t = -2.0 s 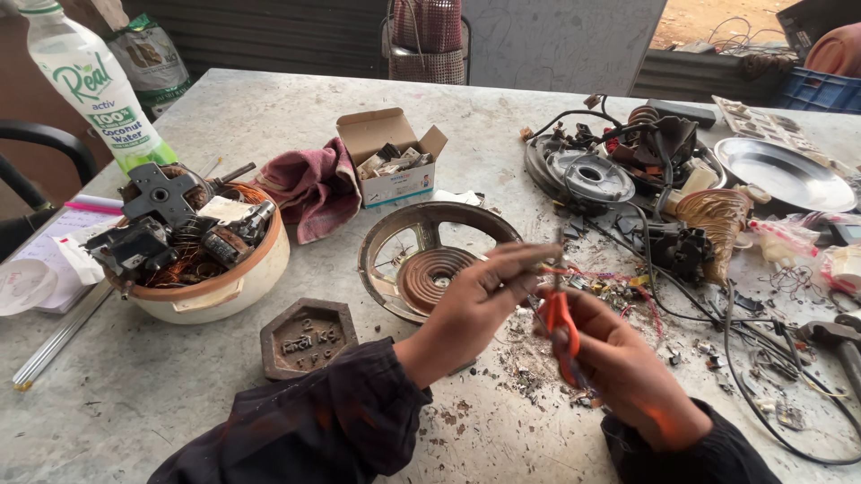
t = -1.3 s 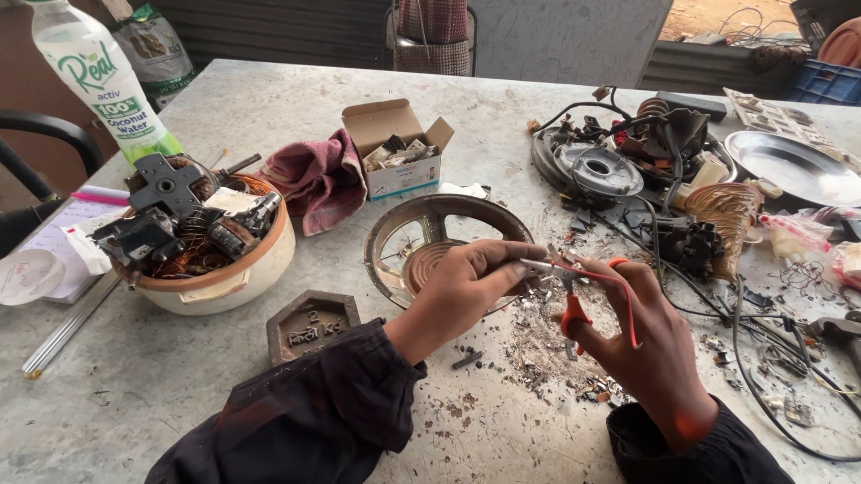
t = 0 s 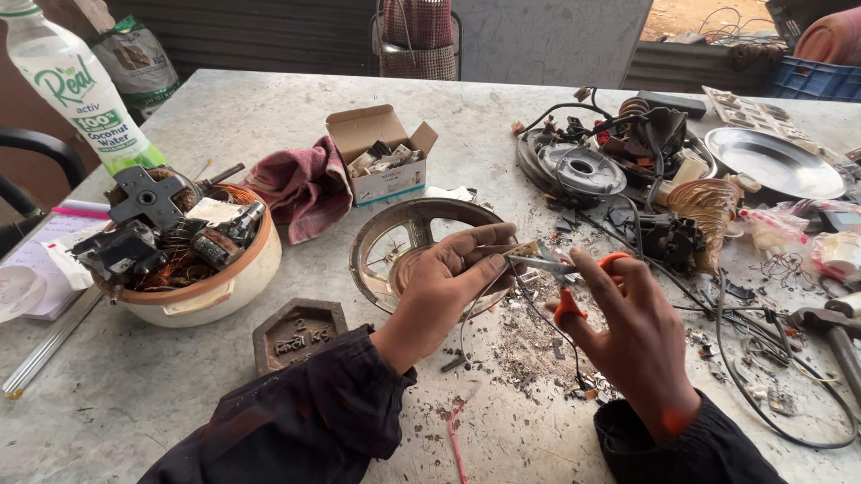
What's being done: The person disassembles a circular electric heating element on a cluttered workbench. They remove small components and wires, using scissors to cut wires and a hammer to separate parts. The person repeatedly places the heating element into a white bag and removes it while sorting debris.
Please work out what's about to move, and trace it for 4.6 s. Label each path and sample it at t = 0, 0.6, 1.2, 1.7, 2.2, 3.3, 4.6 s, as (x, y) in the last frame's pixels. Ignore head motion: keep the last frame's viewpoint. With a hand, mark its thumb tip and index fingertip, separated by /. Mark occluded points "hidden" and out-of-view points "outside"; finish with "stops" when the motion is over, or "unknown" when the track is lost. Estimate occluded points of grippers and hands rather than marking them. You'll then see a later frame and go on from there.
orange-handled scissors: (576, 280) (569, 284) (548, 312) (549, 300) (589, 303) (591, 320) (591, 320)
thin red, white and black wires: (518, 302) (531, 310) (585, 336) (475, 403) (509, 420) (492, 406) (227, 321)
small green circuit board: (541, 251) (538, 255) (539, 265) (495, 258) hidden hidden hidden
left hand: (500, 259)/(511, 229) (510, 274)/(521, 242) (521, 291)/(531, 259) (477, 270)/(493, 243) (527, 398)/(543, 376) (437, 399)/(493, 363) (234, 344)/(219, 334)
right hand: (552, 314)/(576, 251) (550, 322)/(571, 256) (533, 333)/(555, 275) (545, 317)/(550, 284) (588, 322)/(614, 294) (537, 349)/(526, 325) (557, 372)/(536, 356)

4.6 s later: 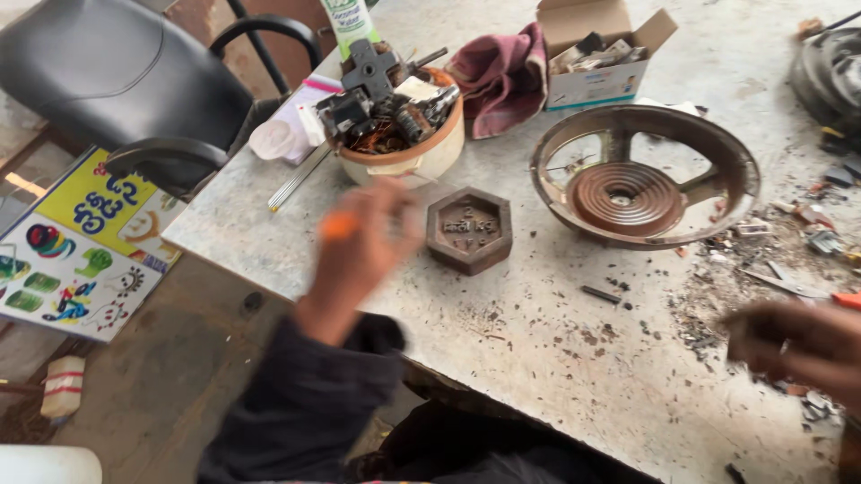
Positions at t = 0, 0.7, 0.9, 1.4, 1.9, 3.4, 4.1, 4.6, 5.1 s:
round metal speaker-like frame: (640, 180) (640, 180) (640, 180) (640, 180) (640, 180) (640, 180) (640, 180) (662, 186) (713, 187)
thin red, white and black wires: (410, 188) (319, 211) (302, 216) stops
small green circuit board: hidden (683, 333) (454, 261) (462, 261) hidden (304, 227) stops
small dark metal rod: (601, 294) (601, 294) (601, 294) (601, 294) (667, 296) (705, 338) (522, 180) (525, 171) (648, 202)
left hand: (412, 211)/(403, 198) (316, 212)/(310, 191) (448, 285)/(460, 264) (449, 278)/(452, 254) (310, 238)/(306, 232) (700, 336)/(712, 309) (524, 176)/(519, 168) (517, 177)/(514, 166) (637, 207)/(633, 194)
right hand: (745, 357)/(720, 329) (702, 351)/(669, 311) (662, 365)/(634, 336) (673, 342)/(649, 308) (661, 331)/(664, 288) (726, 356)/(717, 330) (728, 320)/(741, 269) (711, 264)/(710, 247) (810, 241)/(802, 225)

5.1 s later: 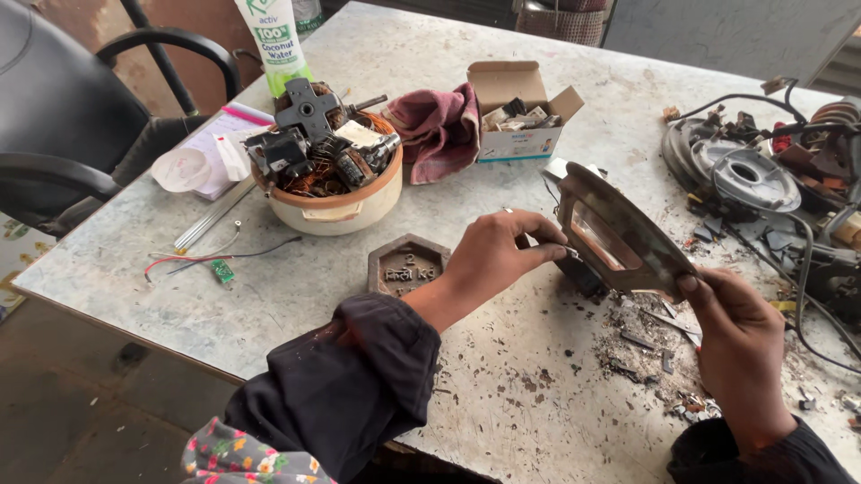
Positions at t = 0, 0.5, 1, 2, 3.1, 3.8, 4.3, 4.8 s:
orange-handled scissors: (689, 332) (689, 332) (689, 332) (689, 332) (855, 426) outside stops
round metal speaker-like frame: (619, 242) (621, 240) (617, 239) (578, 267) (650, 295) (611, 242) (643, 289) (664, 282)
small metal connector piece: hidden hidden hidden hidden hidden (627, 307) (761, 303) (700, 351)
left hand: (561, 258)/(557, 245) (559, 261)/(552, 252) (331, 170)/(322, 162) (573, 343)/(579, 325) (635, 354)/(642, 351) (598, 282)/(599, 267) (636, 385)/(655, 339) (679, 354)/(699, 331)
right hand: (689, 288)/(682, 274) (691, 293)/(683, 278) (689, 294)/(680, 287) (763, 360)/(747, 329) (823, 371)/(839, 361) (638, 322)/(635, 303) (766, 322)/(772, 300) (693, 376)/(706, 344)

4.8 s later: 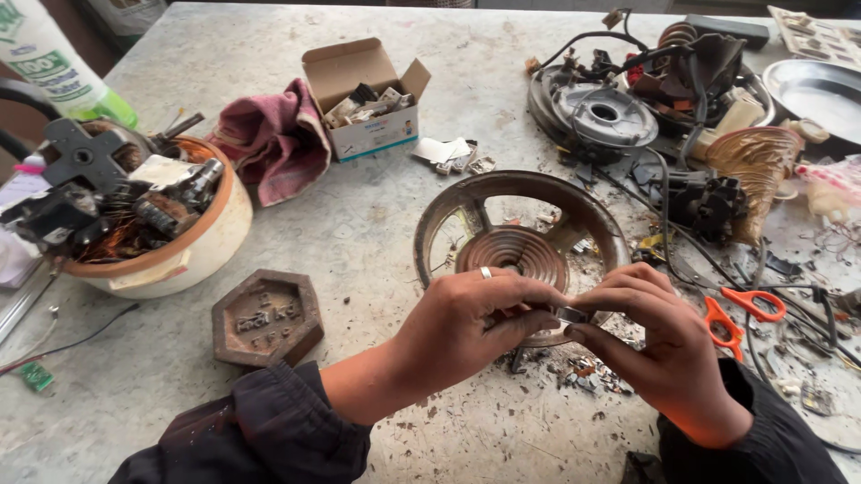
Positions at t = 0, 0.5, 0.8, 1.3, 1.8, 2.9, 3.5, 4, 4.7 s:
orange-handled scissors: (729, 307) (729, 307) (729, 307) (729, 307) (733, 334) outside stops
round metal speaker-like frame: (519, 255) (498, 255) (497, 252) (501, 218) (504, 225) (505, 231) (506, 231) (491, 215) (476, 205)
small metal connector piece: (570, 315) outside hidden hidden hidden hidden hidden hidden hidden
long black power cable: (794, 302) (794, 302) (794, 302) (794, 302) (740, 271) outside (799, 194) (813, 236) (805, 249)
small worn pliers: hidden hidden hidden (792, 407) (702, 354) stops
brown ribbed paper cone: (756, 168) (756, 168) (756, 168) (756, 168) (756, 168) (756, 168) (757, 147) (764, 153) (760, 162)
left hand: (547, 326)/(560, 298) (508, 358)/(506, 331) (513, 360)/(517, 327) (561, 294)/(540, 271) (547, 313)/(521, 300) (532, 320)/(493, 310) (535, 318)/(499, 307) (527, 296)/(486, 289) (515, 280)/(479, 274)
right hand: (575, 337)/(578, 303) outside outside (759, 386)/(760, 369) (718, 282)/(730, 275) outside/(859, 192) (695, 206)/(715, 165) (721, 225)/(709, 208) (626, 292)/(614, 273)

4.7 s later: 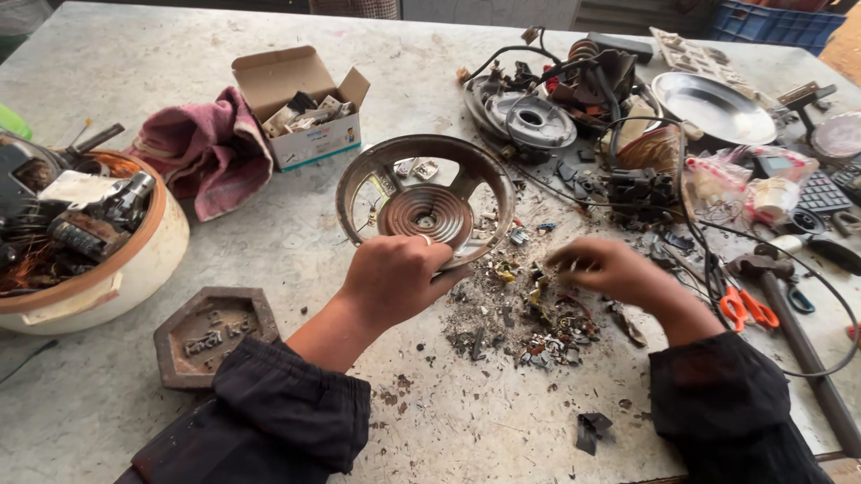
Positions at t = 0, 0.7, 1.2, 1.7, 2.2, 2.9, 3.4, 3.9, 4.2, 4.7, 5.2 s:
round metal speaker-like frame: (425, 207) (547, 274) (496, 215) (553, 209) (537, 215) (585, 299) (533, 212) (529, 236) (528, 220) (530, 222) (537, 224)
long black power cable: (693, 226) (702, 226) (682, 223) (695, 224) (701, 222) (710, 226) (711, 226) (720, 231) (708, 238) stops
left hand: (468, 274)/(434, 271) (565, 344)/(524, 339) (538, 266)/(519, 263) (590, 271)/(565, 276) (543, 217)/(532, 223) (621, 391)/(628, 372) (559, 269)/(579, 252) (567, 301)/(562, 287) (564, 295)/(544, 281) (568, 309)/(543, 271) (493, 236)/(483, 219)
right hand: (562, 277)/(550, 261) (582, 247)/(571, 234) (602, 238)/(595, 223) (611, 235)/(608, 223) (634, 225)/(622, 207) (642, 222)/(631, 206) (644, 222)/(632, 207) (644, 232)/(639, 217) (582, 453)/(563, 449) (499, 335)/(485, 314) (494, 345)/(478, 321)

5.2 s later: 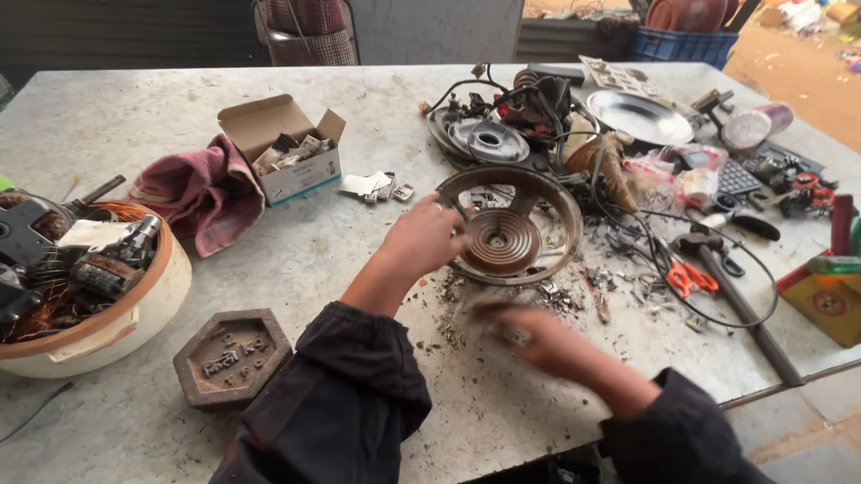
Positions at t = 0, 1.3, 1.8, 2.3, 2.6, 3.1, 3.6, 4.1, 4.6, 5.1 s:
round metal speaker-like frame: (507, 229) (489, 221) (486, 167) (847, 448) outside outside outside outside outside outside
left hand: (470, 243)/(459, 231) (527, 262)/(518, 263) (483, 192)/(476, 176) outside/(775, 461) outside outside outside outside outside outside
right hand: (484, 340)/(467, 322) (575, 253)/(575, 214) (625, 249)/(624, 225) outside/(819, 460) outside outside outside outside outside outside

